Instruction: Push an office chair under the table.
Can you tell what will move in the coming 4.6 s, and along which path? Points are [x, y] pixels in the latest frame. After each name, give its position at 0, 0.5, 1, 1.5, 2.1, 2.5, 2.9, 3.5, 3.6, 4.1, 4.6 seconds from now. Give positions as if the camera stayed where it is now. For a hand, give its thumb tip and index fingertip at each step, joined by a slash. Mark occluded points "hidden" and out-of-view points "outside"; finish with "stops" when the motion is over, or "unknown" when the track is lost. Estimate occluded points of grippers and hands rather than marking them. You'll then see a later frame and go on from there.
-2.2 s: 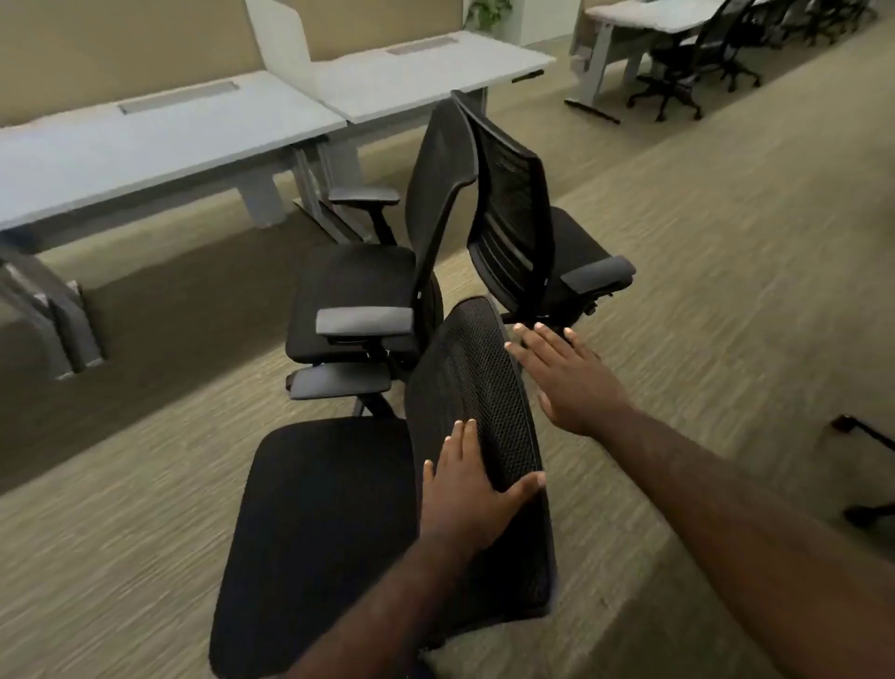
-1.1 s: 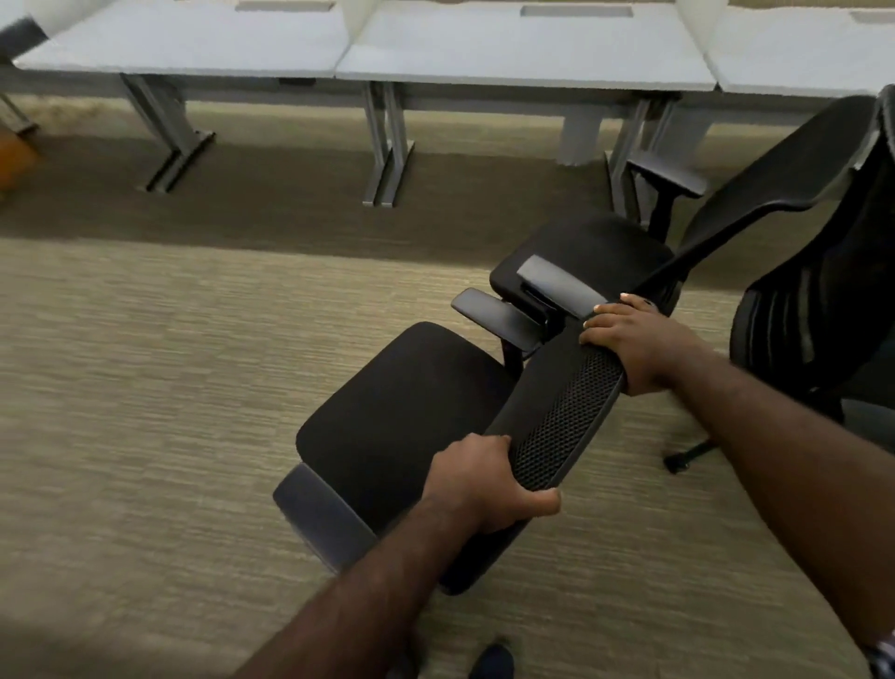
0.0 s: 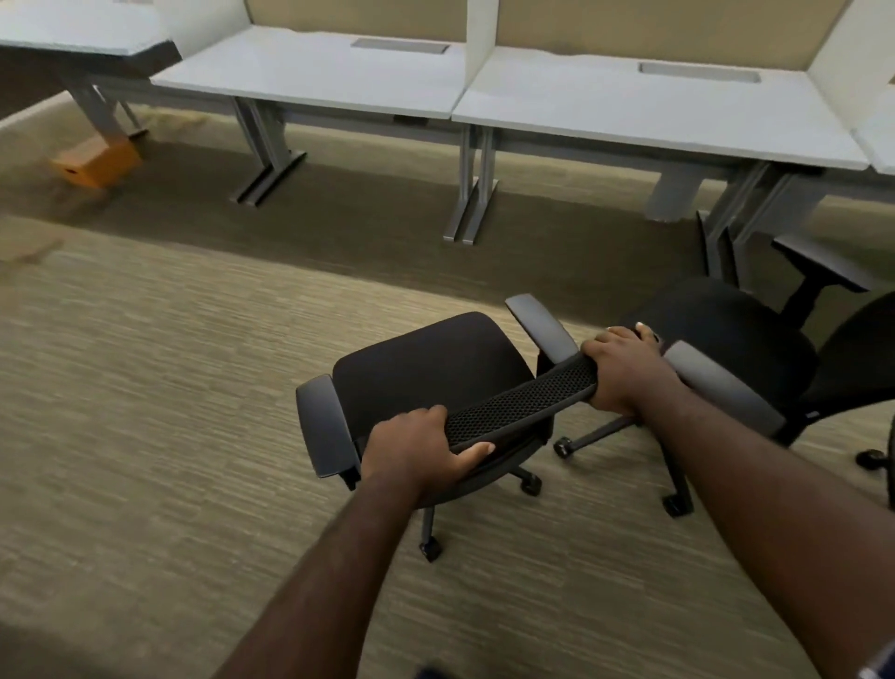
black mesh office chair: [441, 406] [384, 295] [352, 194] [296, 145] [265, 104] [248, 79] [214, 65] [190, 47] [189, 43] [180, 37] [161, 36]
left hand: [490, 444]/[444, 427] [395, 321]/[361, 315] [351, 223]/[321, 230] [314, 168]/[289, 179] [274, 126]/[254, 137] [247, 102]/[233, 113] [212, 85]/[204, 96] [182, 67]/[179, 76] [179, 63]/[178, 73] [166, 52]/[169, 60] [148, 49]/[157, 55]
right hand: [584, 389]/[582, 363] [477, 298]/[488, 284] [415, 220]/[431, 212] [372, 163]/[388, 163] [330, 125]/[344, 125] [302, 109]/[317, 106] [270, 95]/[283, 93] [233, 75]/[246, 71] [228, 71]/[242, 68] [211, 61]/[229, 59] [188, 58]/[209, 56]

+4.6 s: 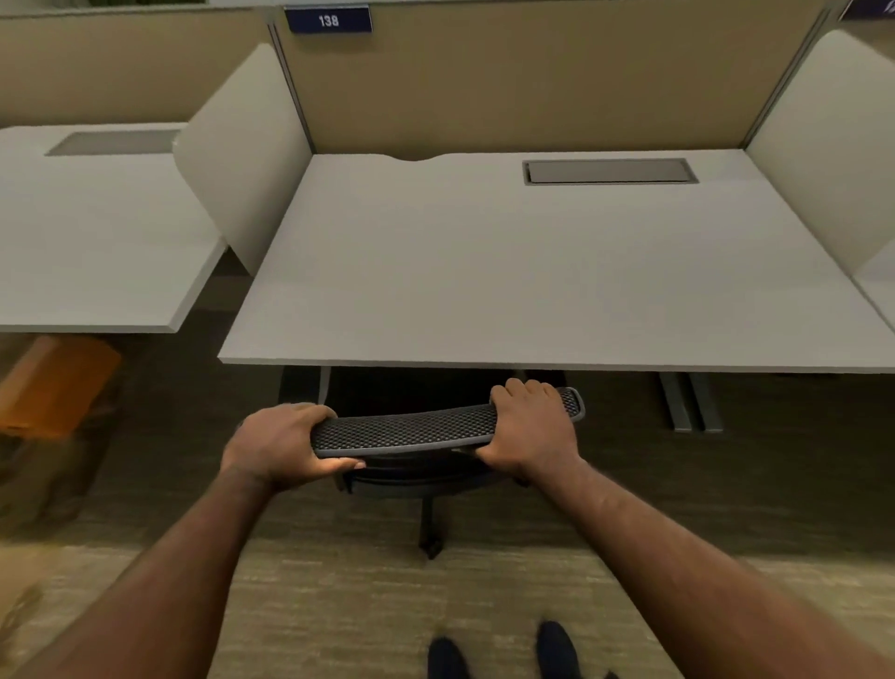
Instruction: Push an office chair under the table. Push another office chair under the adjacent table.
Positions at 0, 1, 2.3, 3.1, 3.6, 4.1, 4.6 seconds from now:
black mesh office chair: [427, 445] [392, 395] stops
left hand: [361, 460]/[338, 417] [705, 553]/[669, 459] outside unknown
right hand: [466, 445]/[494, 403] [763, 608]/[823, 546] unknown

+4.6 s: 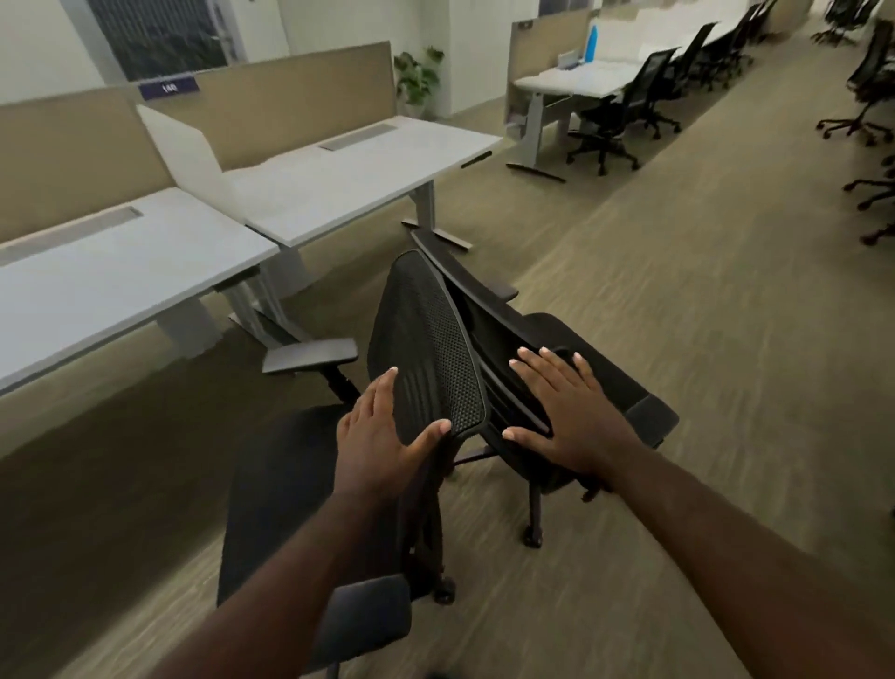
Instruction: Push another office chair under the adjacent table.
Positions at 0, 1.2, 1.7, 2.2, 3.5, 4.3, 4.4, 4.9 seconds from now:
black mesh office chair: [357, 469] [353, 478] [337, 480] [285, 491] [39, 532] outside outside outside
left hand: [443, 419]/[391, 367] [476, 367]/[419, 369] [453, 365]/[417, 377] [365, 391]/[336, 397] outside outside outside outside
right hand: [508, 426]/[514, 356] [451, 302]/[398, 294] [425, 294]/[380, 301] [357, 319]/[316, 316] [22, 404]/[49, 375] outside outside outside

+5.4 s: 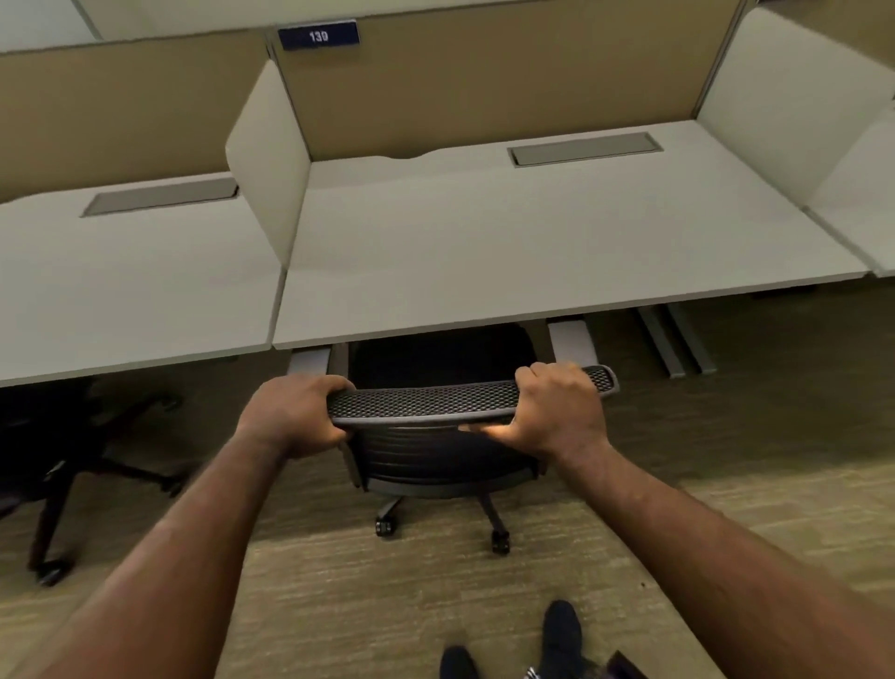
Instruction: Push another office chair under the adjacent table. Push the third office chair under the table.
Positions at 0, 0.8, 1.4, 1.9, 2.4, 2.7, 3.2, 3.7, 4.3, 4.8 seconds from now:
black mesh office chair: [445, 423] [491, 399] stops
left hand: [353, 424]/[356, 392] [608, 499]/[604, 398] outside outside outside outside outside outside outside outside
right hand: [467, 424]/[530, 400] [674, 507]/[752, 443] outside outside outside outside outside outside outside outside

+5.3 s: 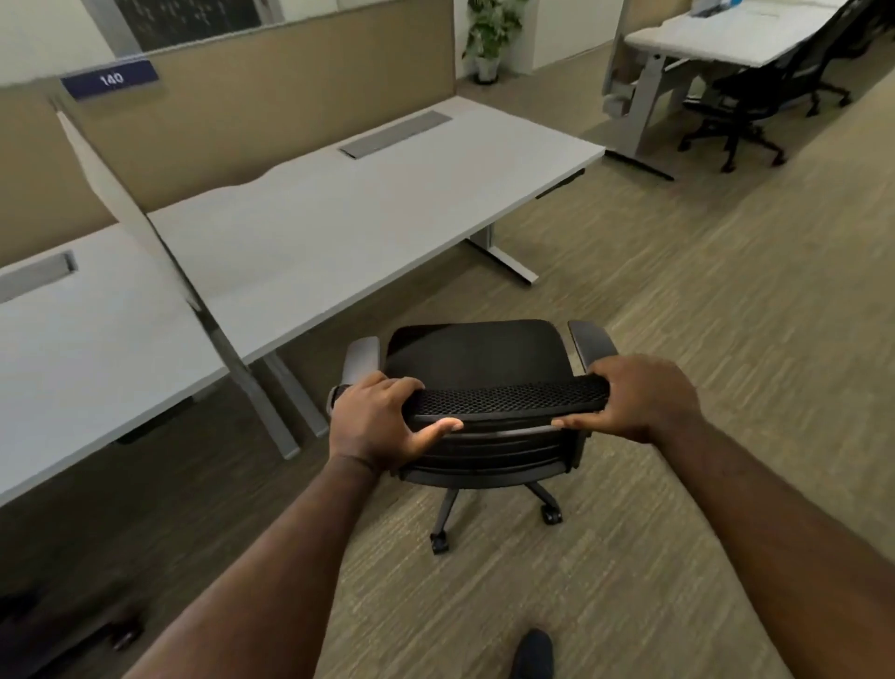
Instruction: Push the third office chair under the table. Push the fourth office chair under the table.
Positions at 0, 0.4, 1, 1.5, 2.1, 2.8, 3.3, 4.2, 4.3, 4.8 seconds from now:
black mesh office chair: [482, 413] [462, 373] [426, 336] [439, 313] [459, 281] [471, 260] [472, 256] [397, 344] stops
left hand: [455, 415]/[416, 391] [451, 347]/[409, 340] [436, 280]/[395, 295] [439, 237]/[399, 257] [471, 195]/[435, 215] [493, 169]/[458, 189] [493, 167]/[456, 189] [347, 308]/[286, 303] [327, 346]/[260, 344] [156, 636]/outside
right hand: [553, 419]/[591, 390] [532, 337]/[557, 312] [499, 265]/[510, 249] [496, 232]/[513, 217] [518, 187]/[526, 183] [532, 152]/[529, 153] [532, 153]/[529, 154] [411, 252]/[363, 204] [389, 279]/[336, 231] [212, 504]/[110, 480]

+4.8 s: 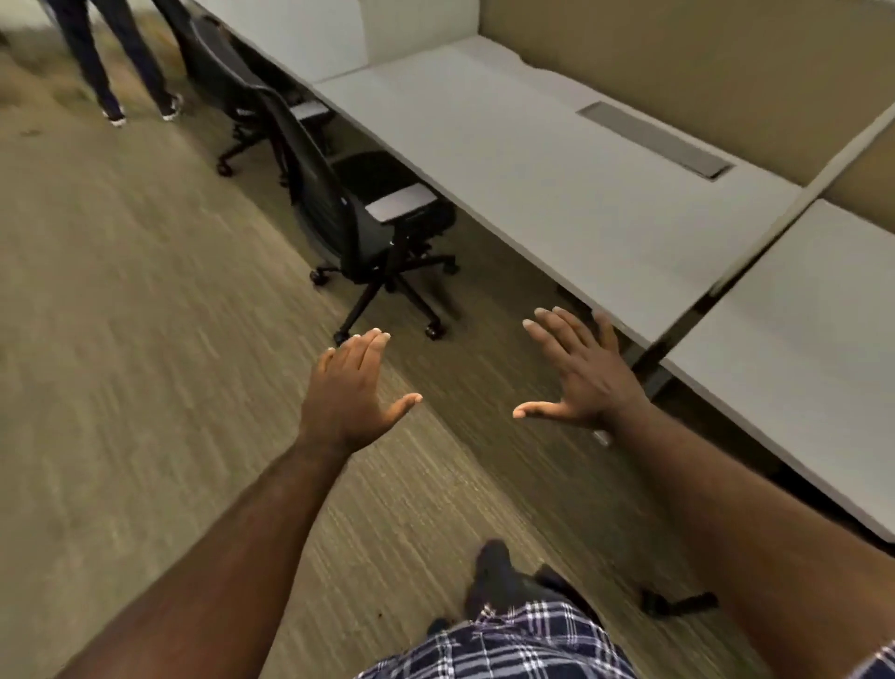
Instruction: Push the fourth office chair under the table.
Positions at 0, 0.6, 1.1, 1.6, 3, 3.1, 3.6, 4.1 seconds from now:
left hand: [414, 395]/[376, 338] [250, 275]/[201, 234] [156, 214]/[115, 173] [122, 137]/[96, 89] [207, 47]/[233, 55] stops
right hand: [510, 407]/[524, 317] [321, 240]/[320, 183] [202, 180]/[205, 141] [146, 108]/[156, 70] [205, 53]/[247, 81] [206, 52]/[248, 82] [213, 55]/[252, 84] [212, 60]/[247, 84]

